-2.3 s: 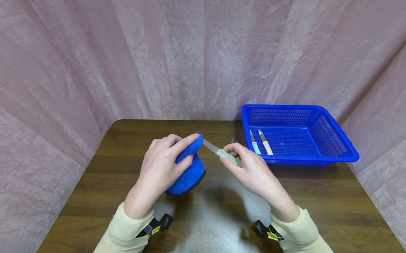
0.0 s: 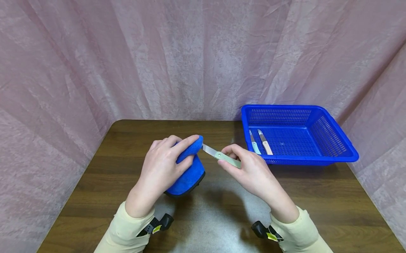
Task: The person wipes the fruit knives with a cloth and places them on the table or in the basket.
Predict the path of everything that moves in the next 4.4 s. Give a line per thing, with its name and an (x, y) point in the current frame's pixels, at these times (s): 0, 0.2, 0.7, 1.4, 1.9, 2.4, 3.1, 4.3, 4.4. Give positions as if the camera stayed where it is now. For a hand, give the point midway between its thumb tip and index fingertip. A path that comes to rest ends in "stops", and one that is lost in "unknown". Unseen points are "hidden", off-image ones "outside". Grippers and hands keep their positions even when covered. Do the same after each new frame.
blue cleaning cloth: (187, 170) (188, 170) (195, 178) (189, 172) (184, 169) (184, 168) (181, 176) (188, 183) hidden
green-handled fruit knife: (219, 155) (219, 155) (219, 155) (220, 155) (219, 156) (223, 153) (247, 146) (279, 124) hidden
left hand: (194, 145) (195, 146) (205, 153) (196, 148) (192, 145) (189, 143) (189, 153) (196, 160) unknown
right hand: (218, 158) (218, 158) (219, 158) (219, 159) (218, 159) (223, 157) (248, 148) (278, 129) unknown

